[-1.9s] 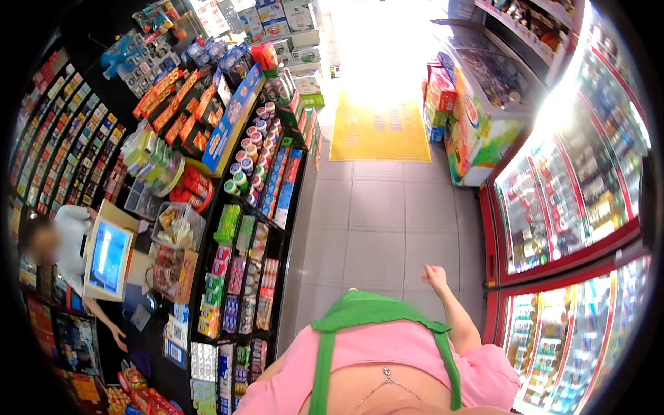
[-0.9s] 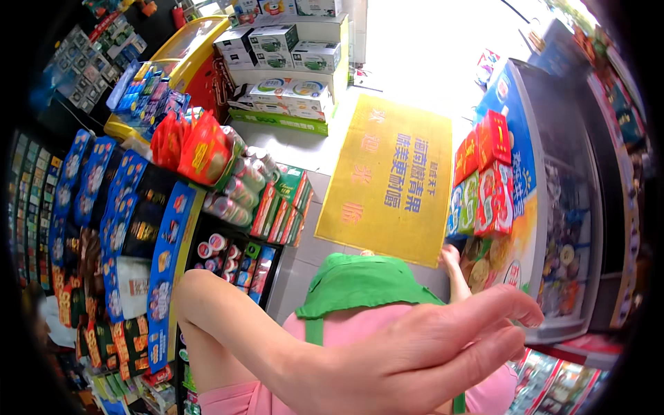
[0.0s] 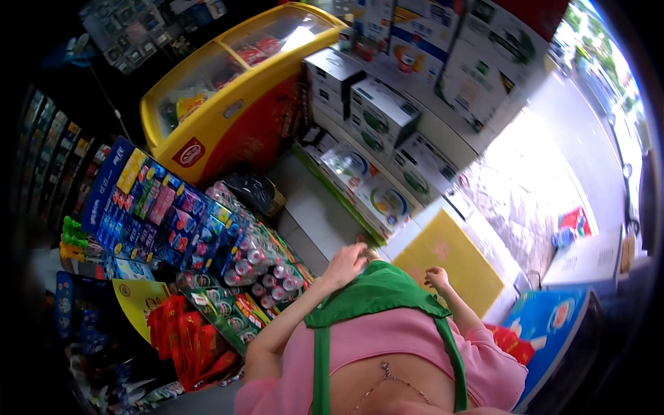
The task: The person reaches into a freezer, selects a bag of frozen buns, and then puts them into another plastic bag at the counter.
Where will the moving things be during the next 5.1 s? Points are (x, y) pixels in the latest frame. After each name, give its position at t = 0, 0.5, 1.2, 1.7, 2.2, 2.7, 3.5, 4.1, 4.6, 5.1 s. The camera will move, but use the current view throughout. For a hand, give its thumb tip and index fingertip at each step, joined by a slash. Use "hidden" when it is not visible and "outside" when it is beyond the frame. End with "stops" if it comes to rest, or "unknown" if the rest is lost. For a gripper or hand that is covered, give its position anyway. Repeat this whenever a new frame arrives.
sliding glass freezer lid with yellow handle: (276, 36) (276, 36) (276, 36) (276, 36) (262, 38) (230, 75) (213, 93) stops
clear plastic bag of frozen buns: hidden hidden (307, 45) (307, 45) (307, 45) (307, 45) (315, 50) (315, 37) outside (225, 37)
left hand: (365, 256)/(364, 244) (312, 206)/(318, 198) (221, 121)/(221, 121) (193, 136)/(194, 140) (202, 95)/(202, 97) (204, 81)/(205, 82) (206, 86)/(207, 88) (206, 88)/(206, 90) (225, 67)/(227, 67) (198, 54)/(205, 56)
right hand: (425, 274)/(424, 272) (364, 184)/(352, 181) (315, 48)/(314, 46) (336, 29)/(342, 27) (338, 25)/(343, 23) (273, 51)/(275, 49) (314, 54)/(318, 52) (319, 31)/(321, 31) outside (251, 8)/(250, 13)

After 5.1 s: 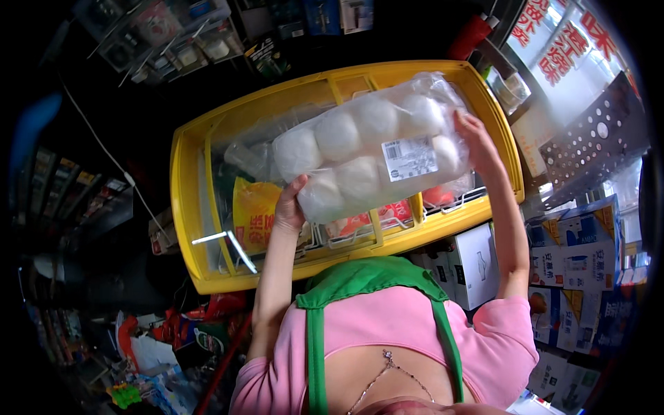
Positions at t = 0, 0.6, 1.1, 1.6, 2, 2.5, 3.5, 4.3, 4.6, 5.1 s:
sliding glass freezer lid with yellow handle: (296, 166) (296, 166) (311, 160) (348, 141) (419, 158) (428, 148) stops
clear plastic bag of frozen buns: (371, 150) (316, 185) (317, 188) (314, 195) (306, 210) (309, 199) (315, 187) (317, 192) (319, 189) (328, 189)
left hand: (302, 175)/(315, 165) (263, 195)/(276, 193) (264, 198)/(275, 198) (257, 207)/(268, 205) (248, 216)/(256, 215) (255, 207)/(263, 206) (357, 165)/(340, 135) (379, 151)/(391, 142) (381, 165)/(382, 164) (365, 124)/(371, 116)
right hand: (455, 112)/(443, 114) (365, 155)/(365, 155) (405, 159)/(412, 140) (446, 153)/(454, 134) (508, 150)/(526, 149) (451, 135)/(450, 125) (359, 128)/(364, 129) (385, 169)/(388, 169) (390, 184)/(394, 185) (403, 168)/(399, 170)

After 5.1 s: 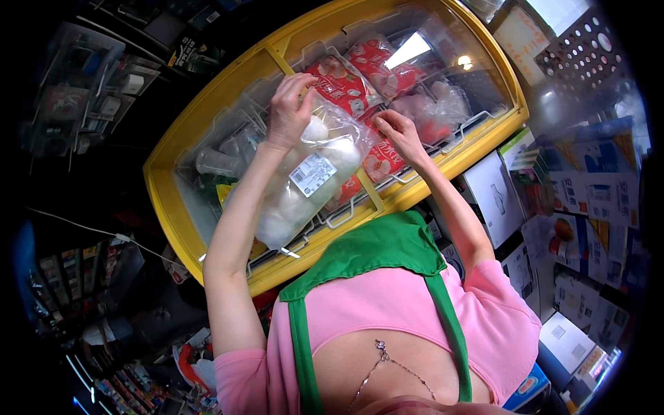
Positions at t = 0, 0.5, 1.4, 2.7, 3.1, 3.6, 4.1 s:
left hand: (312, 90)/(315, 79) (344, 105)/(348, 97) (343, 117)/(340, 111) stops
right hand: (376, 121)/(373, 122) (352, 116)/(353, 115) (350, 118)/(353, 121) (350, 118)/(353, 116) (351, 118)/(349, 123) stops

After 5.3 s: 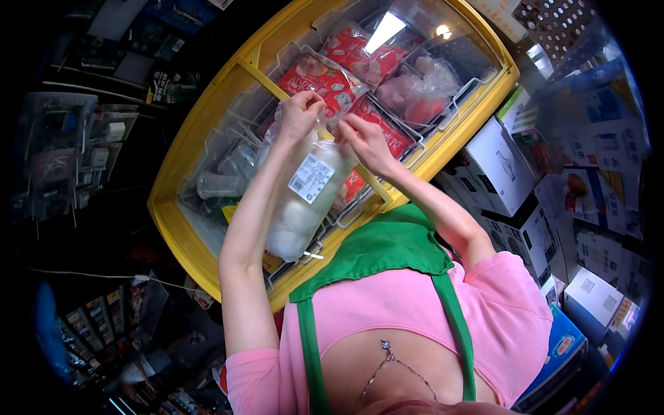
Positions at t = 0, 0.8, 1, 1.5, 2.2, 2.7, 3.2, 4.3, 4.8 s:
round white bun: hidden (297, 137) (299, 138) (304, 141) (319, 141) (325, 144) (349, 131) (245, 104) (245, 104)
left hand: (321, 103)/(322, 102) (280, 124)/(275, 130) (280, 127)/(275, 131) (273, 126)/(273, 131) (278, 134)/(279, 138) (306, 126)/(302, 132) (296, 122)/(297, 129) (356, 201)/(316, 161) (358, 204)/(325, 157)
right hand: (340, 133)/(340, 135) (318, 136)/(319, 121) (314, 137)/(320, 127) (312, 153)/(321, 136) (327, 158)/(338, 144) (328, 162)/(333, 148) (346, 145)/(354, 127) (336, 116)/(335, 114) (368, 157)/(364, 150)

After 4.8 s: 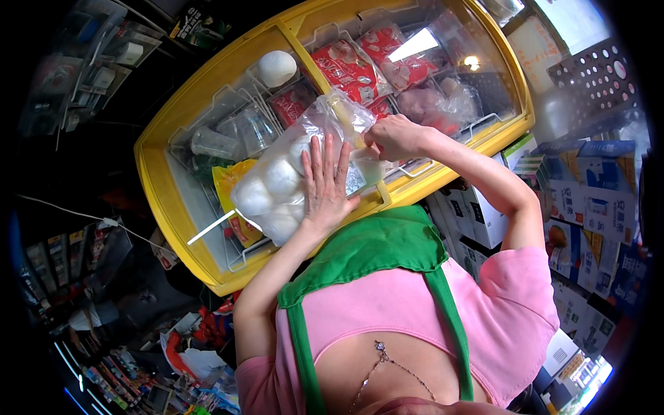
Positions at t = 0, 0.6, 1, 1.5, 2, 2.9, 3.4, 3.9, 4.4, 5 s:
round white bun: hidden hidden (354, 154) (356, 155) (357, 152) (299, 88) (292, 80) stops
left hand: (358, 198)/(344, 142) (361, 186)/(333, 137) (361, 188)/(329, 138) (358, 189)/(331, 140) (357, 187)/(332, 140) (373, 188)/(340, 142) (371, 189)/(339, 142) (371, 186)/(337, 139) (332, 136)/(325, 103) (351, 112)/(350, 89)
right hand: (381, 155)/(378, 148) (371, 165)/(354, 144) (374, 164)/(365, 146) (372, 176)/(365, 142) (372, 172)/(364, 134) (301, 80)/(305, 78) (292, 73)/(296, 55) (321, 53)/(321, 41) (380, 151)/(382, 134) (366, 114)/(360, 114)

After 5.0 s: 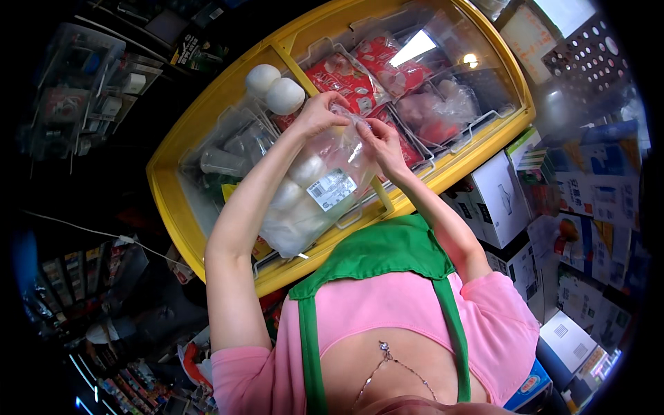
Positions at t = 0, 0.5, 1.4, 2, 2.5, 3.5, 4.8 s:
clear plastic bag of frozen buns: (313, 187) (306, 184) (344, 184) (342, 193) (345, 200) (354, 200) (361, 193)
left hand: (347, 124)/(345, 102) (306, 159)/(313, 134) (324, 171)/(329, 164) (319, 161)/(319, 158) (341, 211)/(329, 157) (333, 180)/(330, 155) (341, 189)/(338, 177)
right hand: (360, 126)/(356, 126) (346, 108)/(343, 107) (370, 163)/(340, 102) (349, 170)/(342, 164) (353, 190)/(329, 186) (334, 169)/(320, 181) (350, 165)/(328, 156)

